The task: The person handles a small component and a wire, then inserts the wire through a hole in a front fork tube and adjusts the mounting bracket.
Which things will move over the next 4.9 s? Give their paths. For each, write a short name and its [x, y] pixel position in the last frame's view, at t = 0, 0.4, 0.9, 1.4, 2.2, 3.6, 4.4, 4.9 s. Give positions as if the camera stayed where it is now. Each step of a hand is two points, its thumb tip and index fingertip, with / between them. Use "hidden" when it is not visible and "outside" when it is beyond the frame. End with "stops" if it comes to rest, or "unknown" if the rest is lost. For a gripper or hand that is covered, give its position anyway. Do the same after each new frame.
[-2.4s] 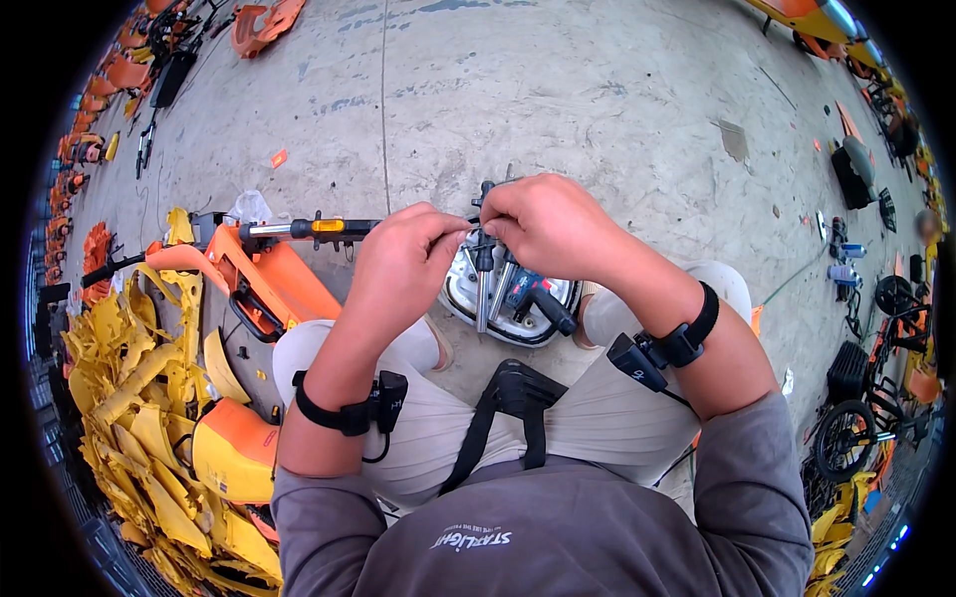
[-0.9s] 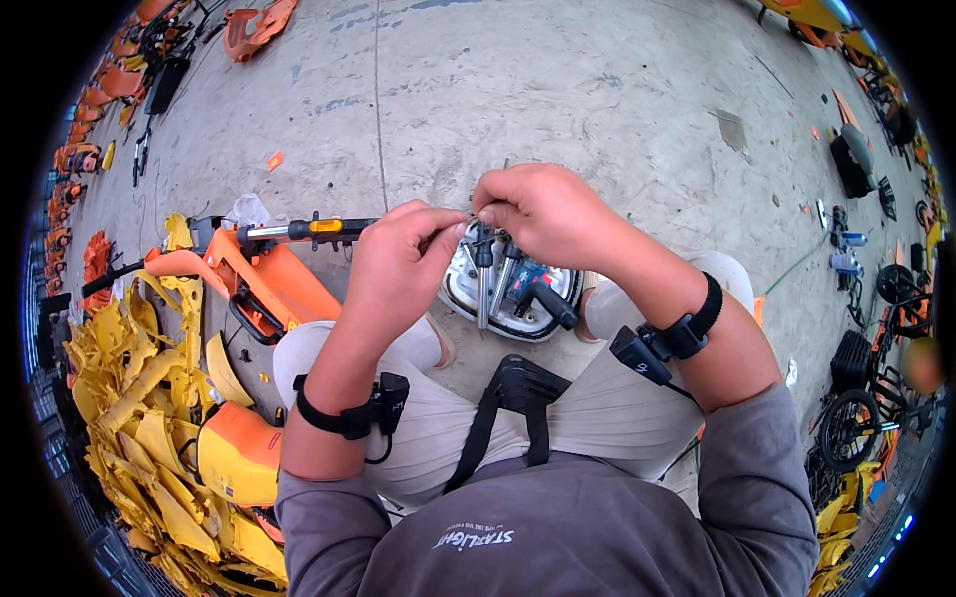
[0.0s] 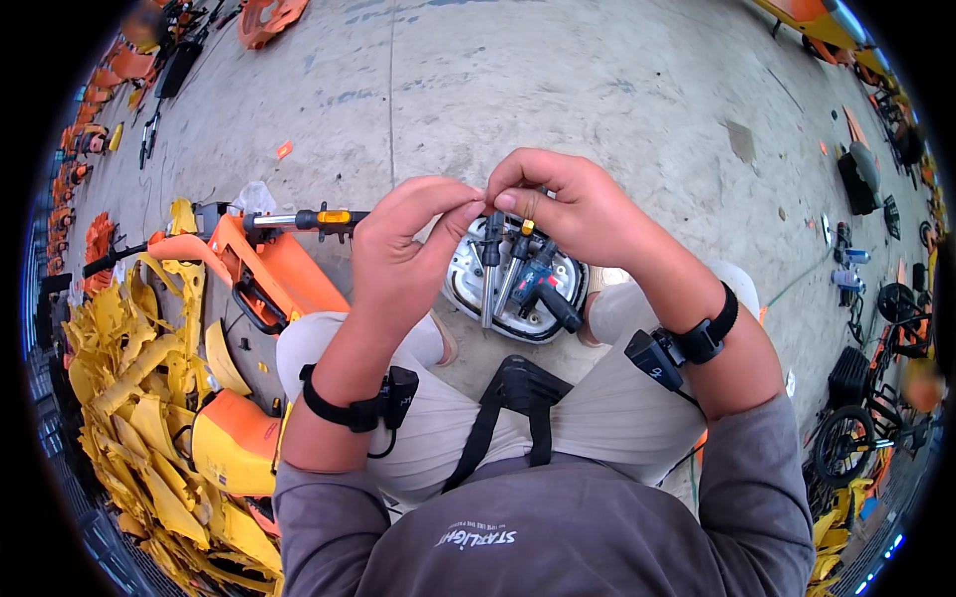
thin metal wire: [488, 204] [489, 205] [495, 214] [496, 220] [488, 222] [515, 128] [488, 191] [475, 225]
left hand: [475, 206]/[474, 191] [475, 214]/[477, 197] [486, 222]/[492, 205] [490, 227]/[491, 208] [474, 216]/[471, 205] [487, 209]/[483, 212] [418, 181]/[420, 181] [451, 226]/[447, 222]
right hand: [500, 199]/[493, 198] [495, 212]/[490, 207] [497, 216]/[490, 209] [500, 222]/[495, 216] [511, 235]/[504, 232] [524, 135]/[505, 135] [500, 214]/[498, 209] [501, 248]/[500, 242]

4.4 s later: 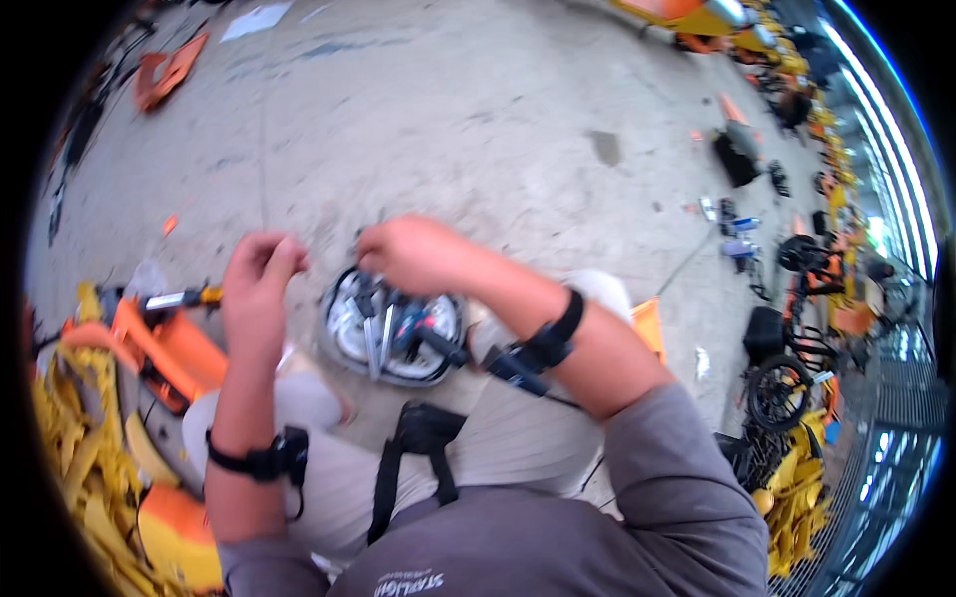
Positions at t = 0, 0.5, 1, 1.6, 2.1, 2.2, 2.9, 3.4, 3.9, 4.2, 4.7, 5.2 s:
thin metal wire: [354, 244] [347, 279] [354, 280] [350, 276] [363, 267] [365, 263] [364, 276] [368, 269] [369, 279] [363, 261] [364, 259] [365, 293]
left hand: [288, 244]/[291, 243] [323, 284]/[319, 281] [343, 288]/[339, 281] [339, 284]/[337, 278] [352, 275]/[349, 269] [352, 273]/[348, 268] [361, 286]/[361, 259] [369, 279]/[367, 268] [371, 288]/[369, 285] [358, 271]/[357, 265] [354, 267]/[356, 259] [357, 302]/[359, 300]
right hand: [370, 265]/[369, 260] [376, 297]/[376, 292] [365, 285]/[368, 279] [364, 276]/[364, 272] [369, 264]/[373, 263] [372, 257]/[375, 259] [368, 280]/[380, 281] [376, 268]/[382, 265] [384, 280]/[387, 272] [376, 261]/[383, 257] [376, 259]/[380, 254] [382, 288]/[384, 283]

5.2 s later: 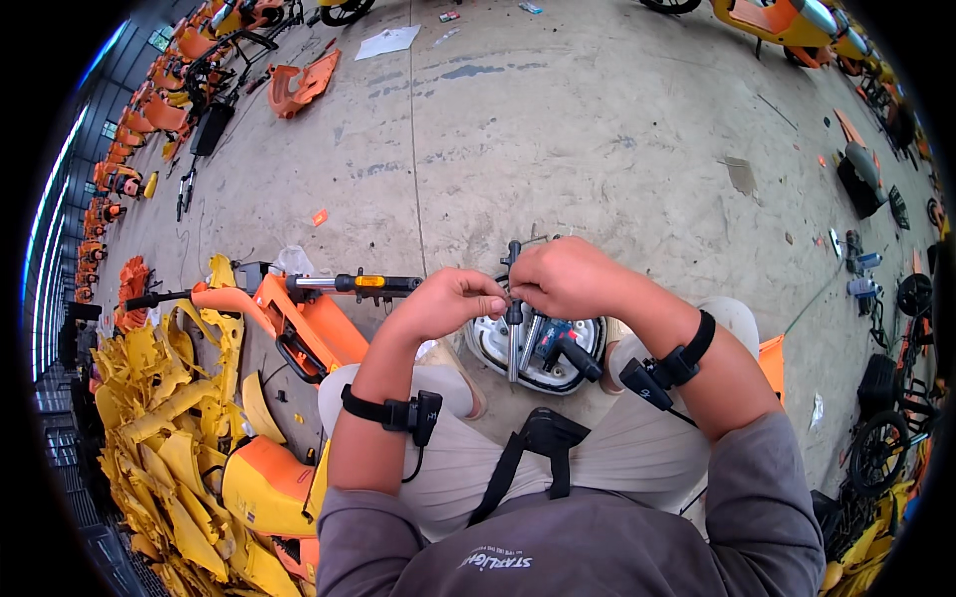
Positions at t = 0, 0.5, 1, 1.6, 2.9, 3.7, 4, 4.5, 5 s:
thin metal wire: [508, 297] [520, 281] [519, 278] [530, 284] [491, 250] [462, 243] [459, 245] [454, 221] [457, 256]
black and chrome fork tube: [514, 313] [514, 313] [514, 313] [514, 313] [512, 311] [509, 307] [503, 293] [501, 291] [508, 311]
left hand: [500, 304]/[501, 304] [513, 293]/[511, 285] [507, 284]/[507, 275] [518, 302]/[525, 297] [468, 260]/[473, 265] [439, 260]/[447, 262] [437, 262]/[445, 262] [432, 243]/[438, 243] [432, 272]/[440, 275]
right hand: [524, 294]/[526, 289] [532, 280]/[544, 277] [532, 271]/[542, 269] [549, 278]/[552, 274] [513, 245]/[514, 245] [484, 235]/[488, 237] [479, 239]/[481, 238] [481, 211]/[482, 213] [488, 248]/[485, 248]

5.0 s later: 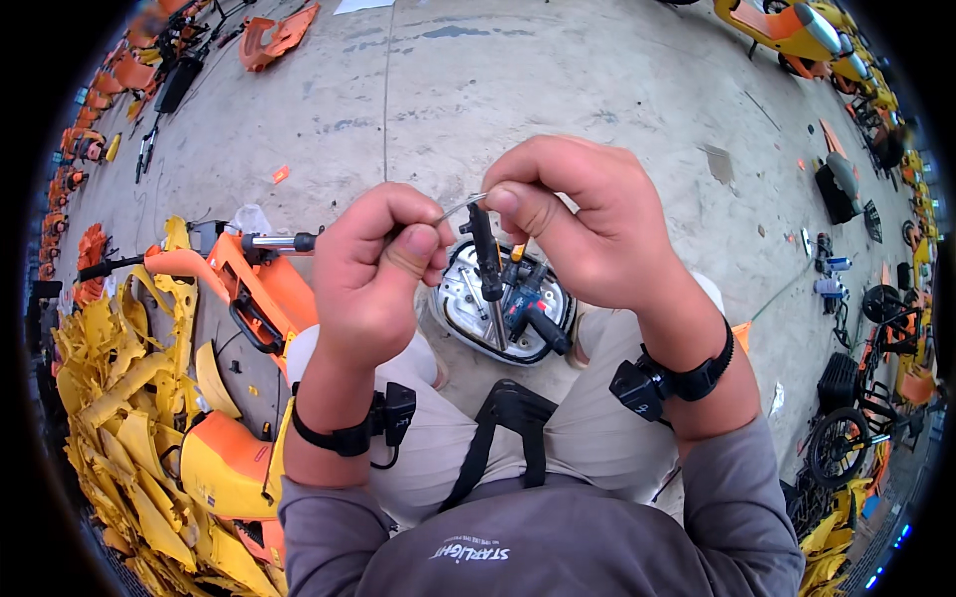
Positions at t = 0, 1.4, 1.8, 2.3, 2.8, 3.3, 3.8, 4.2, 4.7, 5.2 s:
thin metal wire: [462, 204] [488, 216] [475, 214] [492, 209] [492, 235] [490, 231] [488, 223] [487, 217] hidden hidden
left hand: [430, 222]/[438, 227] [456, 230]/[464, 234] [450, 222]/[457, 225] [468, 221]/[473, 219] [461, 237]/[469, 237] [462, 239]/[468, 240] [462, 233]/[465, 231] [464, 227]/[468, 223] [476, 244]/[468, 240] [472, 290]/[468, 276]
right hand: [501, 199]/[497, 197] [517, 218]/[515, 225] [496, 213]/[498, 218] [510, 216]/[512, 219] [513, 232]/[514, 235] [509, 224]/[511, 223] [509, 220]/[511, 219] [506, 215]/[507, 212] [508, 237]/[517, 234] [498, 268]/[504, 266]

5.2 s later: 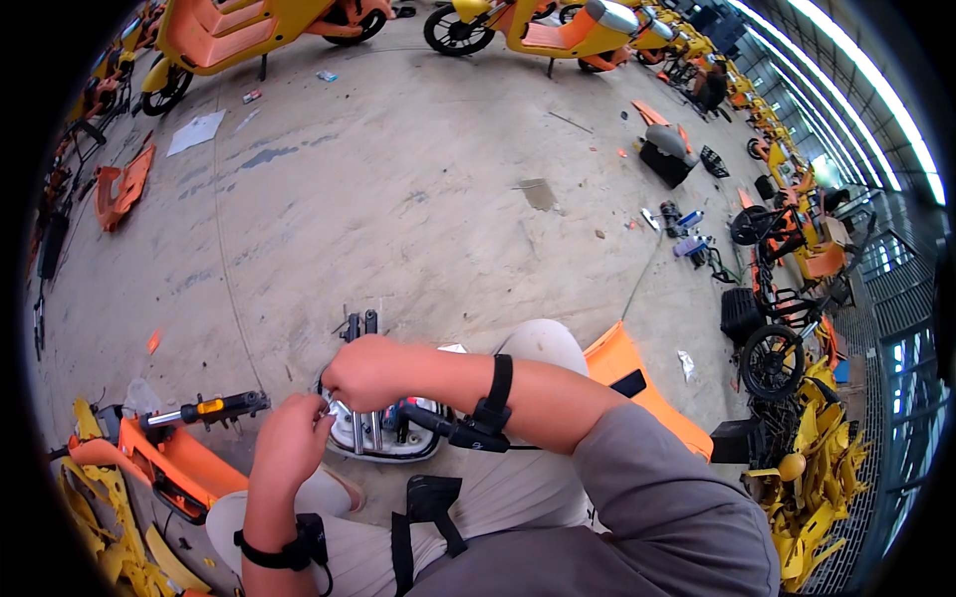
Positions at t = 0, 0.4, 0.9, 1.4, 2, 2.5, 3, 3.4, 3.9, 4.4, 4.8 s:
thin metal wire: hidden hidden [322, 378] [320, 344] [323, 366] [335, 385] [338, 396] [341, 401] [335, 398] [336, 396] hidden
left hand: [328, 420]/[321, 409] [320, 418]/[316, 412] [315, 396]/[313, 395] [308, 382]/[303, 373] [298, 370]/[301, 377] [325, 397]/[306, 386] [328, 405]/[320, 401] [325, 409]/[316, 407] [325, 408]/[317, 405] [324, 403]/[313, 401] [321, 400]/[314, 394]
right hand: [341, 393]/[348, 387] [336, 397]/[343, 392] [333, 370]/[340, 366] [339, 344]/[342, 340] [342, 358]/[347, 359] [351, 381]/[348, 366] [358, 386]/[349, 379] [362, 384]/[356, 381] [356, 388]/[348, 386] [358, 390]/[351, 387] [351, 387]/[350, 385]

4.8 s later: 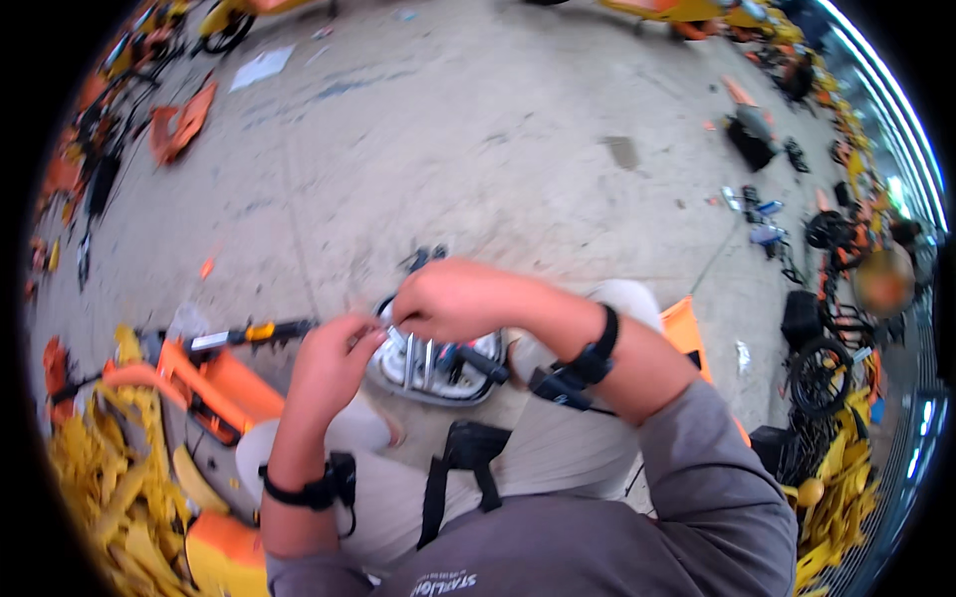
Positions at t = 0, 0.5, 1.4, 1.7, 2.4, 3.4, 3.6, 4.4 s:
left hand: [377, 338]/[371, 330] [361, 336]/[354, 337] [379, 353]/[372, 357] [370, 347]/[362, 353] [373, 341]/[367, 338] [370, 325]/[374, 316] [368, 323]/[374, 307] [373, 325]/[383, 315]
right hand: [411, 327]/[410, 325] [411, 327]/[410, 323] [403, 333]/[407, 328] [404, 332]/[408, 331] [419, 324]/[428, 320] [411, 312]/[395, 304] [412, 306]/[392, 299] [418, 307]/[397, 301]

